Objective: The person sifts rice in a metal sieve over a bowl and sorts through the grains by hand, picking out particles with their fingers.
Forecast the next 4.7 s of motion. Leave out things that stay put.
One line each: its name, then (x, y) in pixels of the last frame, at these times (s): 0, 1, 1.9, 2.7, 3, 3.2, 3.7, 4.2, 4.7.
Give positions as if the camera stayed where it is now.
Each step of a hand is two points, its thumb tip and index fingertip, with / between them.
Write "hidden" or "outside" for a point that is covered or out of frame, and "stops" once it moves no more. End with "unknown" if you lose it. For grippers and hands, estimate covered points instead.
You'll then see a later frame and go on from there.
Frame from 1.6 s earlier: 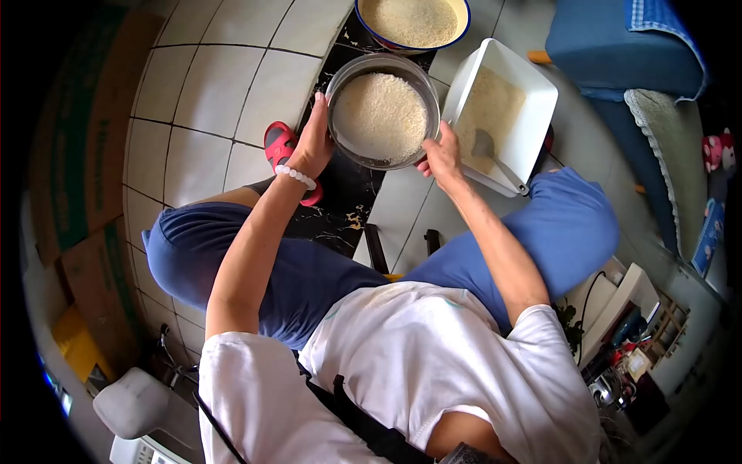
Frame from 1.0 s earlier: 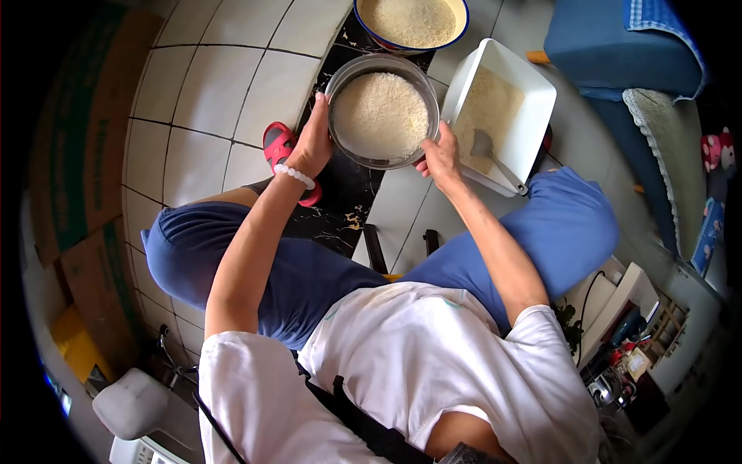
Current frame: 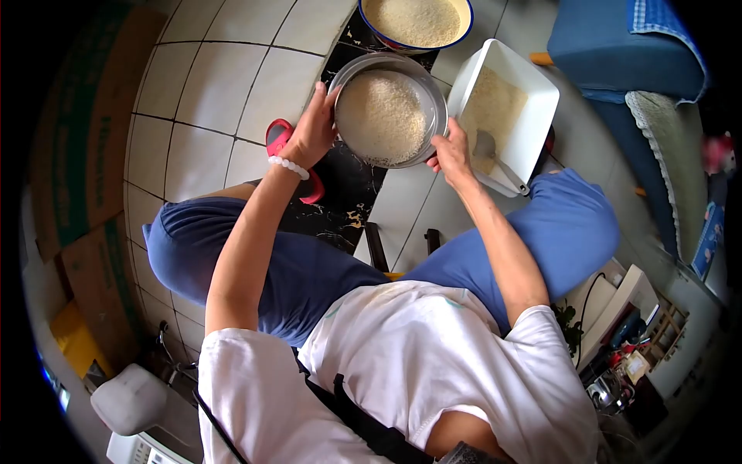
round metal sieve with rice: (387, 115) (391, 118) (421, 118) (429, 125) (430, 127) (431, 127) (404, 116) (343, 76) (286, 56)
left hand: (319, 84)/(351, 92) (337, 90)/(362, 92) (372, 139)/(371, 118) (379, 146)/(379, 124) (380, 146)/(380, 124) (382, 147)/(381, 125) (360, 136)/(360, 122) (305, 111)/(305, 103) (257, 101)/(261, 98)
right hand: (435, 139)/(433, 128) (440, 139)/(438, 130) (419, 128)/(420, 117) (411, 132)/(422, 128) (412, 133)/(421, 130) (412, 132)/(421, 130) (428, 113)/(427, 111) (459, 90)/(435, 94) (454, 95)/(435, 103)

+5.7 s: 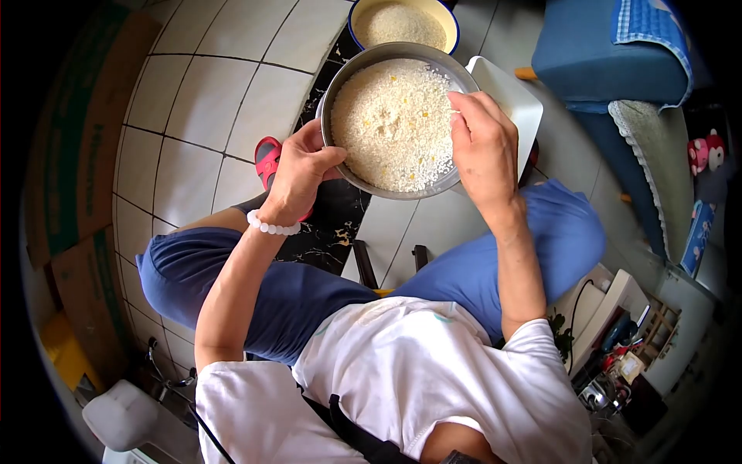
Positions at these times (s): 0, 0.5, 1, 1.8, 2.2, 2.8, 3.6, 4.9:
round metal sieve with rice: (400, 121) (415, 132) (415, 135) (424, 147) (422, 147) (427, 151) (418, 144) (405, 130)
left hand: (343, 151)/(349, 127) (353, 157)/(356, 130) (353, 159)/(359, 132) (364, 166)/(368, 139) (362, 165)/(365, 139) (368, 169)/(371, 141) (362, 163)/(364, 137) (346, 152)/(352, 128)
right hand: (461, 113)/(453, 96) (444, 122)/(448, 115) (455, 120)/(450, 111) (427, 131)/(424, 116) (423, 146)/(418, 147) (398, 152)/(392, 140) (430, 142)/(424, 139) (464, 118)/(469, 118)

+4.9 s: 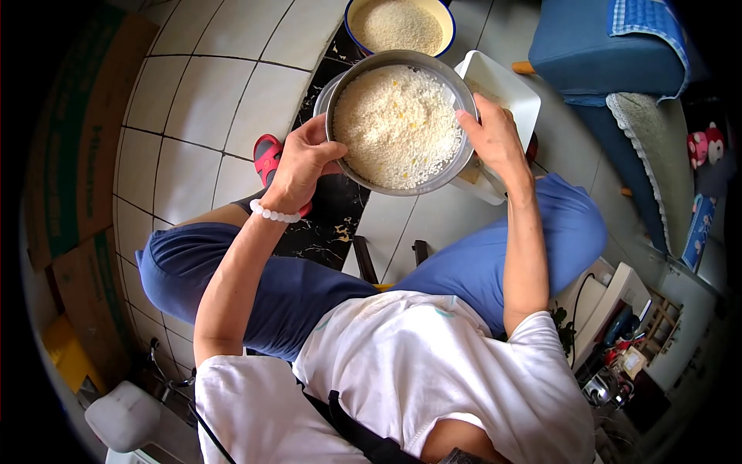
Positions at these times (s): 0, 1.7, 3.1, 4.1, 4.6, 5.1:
round metal sieve with rice: (401, 122) (380, 125) (388, 119) (376, 127) (385, 128) (404, 137)
left hand: (343, 145)/(348, 122) (300, 107)/(335, 112) (287, 105)/(315, 106) (306, 104)/(335, 107) (315, 102)/(341, 106) (355, 154)/(361, 137)
right hand: (461, 110)/(465, 110) (424, 148)/(422, 136) (430, 147)/(426, 137) (425, 147)/(419, 138) (438, 142)/(431, 134) (458, 126)/(449, 119)

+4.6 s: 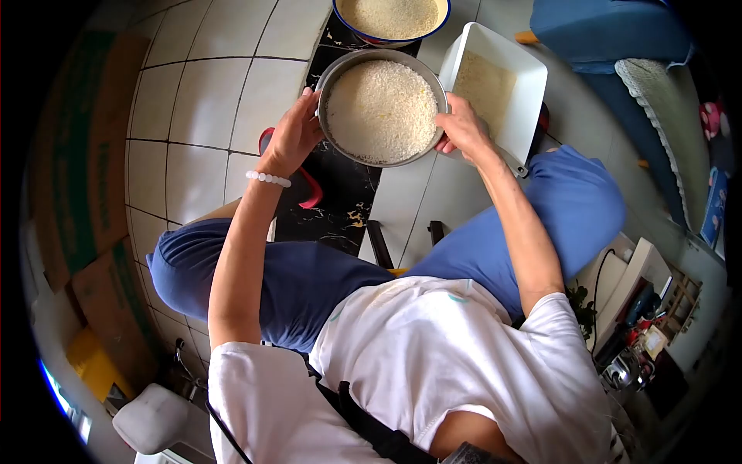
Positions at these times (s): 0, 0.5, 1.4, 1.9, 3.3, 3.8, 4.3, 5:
round metal sieve with rice: (383, 108) (402, 116) (403, 104) (408, 108) (296, 58) (272, 53) (283, 53) (373, 75)
left hand: (307, 90)/(335, 91) (352, 138)/(358, 120) (365, 147)/(362, 123) (370, 149)/(365, 125) (272, 107)/(274, 100) (248, 103)/(253, 104) (257, 103)/(261, 100) (318, 131)/(326, 99)
right hand: (439, 117)/(432, 111) (458, 99)/(449, 93) (444, 91)/(448, 89) (443, 94)/(447, 95) (469, 64)/(435, 69) (453, 68)/(425, 80) (458, 56)/(432, 66) (469, 57)/(460, 52)

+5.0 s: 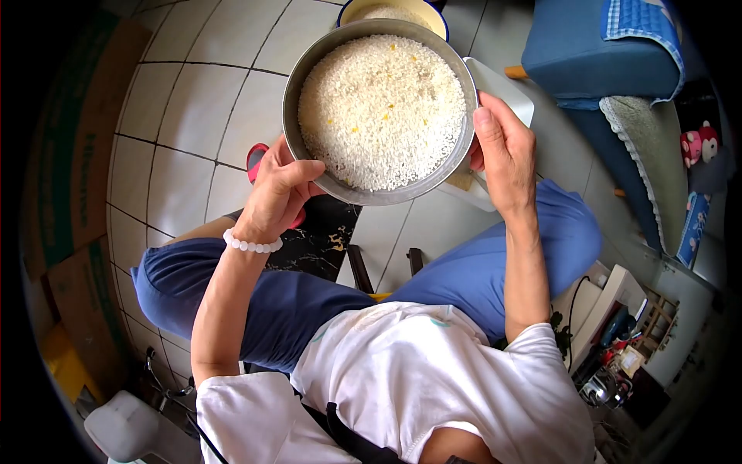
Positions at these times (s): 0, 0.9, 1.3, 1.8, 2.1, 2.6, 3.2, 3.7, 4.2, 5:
round metal sieve with rice: (380, 113) (387, 119) (395, 132) (419, 167) (421, 171) (421, 171) (409, 152) (406, 147) (406, 147) (414, 162)
left hand: (321, 163)/(329, 130) (332, 171)/(336, 129) (348, 176)/(347, 143) (371, 201)/(371, 169) (376, 203)/(375, 171) (377, 203)/(374, 171) (361, 187)/(362, 159) (361, 182)/(360, 157) (361, 182)/(360, 157) (366, 195)/(368, 162)
right hand: (475, 106)/(465, 97) (465, 122)/(472, 117) (426, 135)/(422, 111) (395, 144)/(402, 138) (396, 147)/(405, 143) (397, 143)/(402, 147) (422, 129)/(407, 135) (436, 125)/(411, 135) (440, 122)/(411, 133) (430, 124)/(428, 112)

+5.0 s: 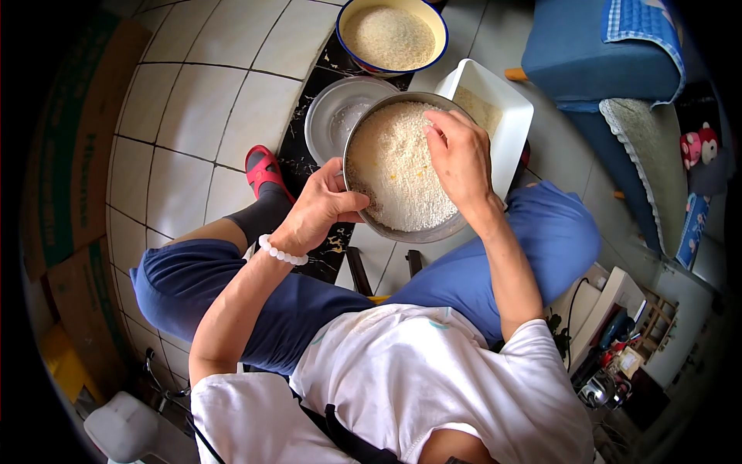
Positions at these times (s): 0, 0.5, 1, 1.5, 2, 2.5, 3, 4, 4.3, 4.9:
round metal sieve with rice: (415, 166) (427, 187) (427, 189) (422, 181) (404, 148) (401, 145) (401, 145) (399, 144) (398, 142) (384, 130)
left hand: (367, 198)/(368, 165) (378, 214)/(380, 179) (379, 218)/(381, 180) (374, 209)/(375, 175) (356, 184)/(360, 155) (353, 182)/(356, 154) (354, 181)/(356, 154) (352, 181)/(356, 155) (352, 178)/(356, 152) (343, 165)/(343, 143)
right hand: (431, 128)/(428, 116) (419, 133)/(427, 135) (420, 138)/(429, 139) (416, 139)/(420, 144) (461, 120)/(437, 128) (478, 123)/(449, 129) (465, 125)/(432, 129) (467, 124)/(428, 129) (427, 148)/(426, 131) (439, 150)/(438, 136)

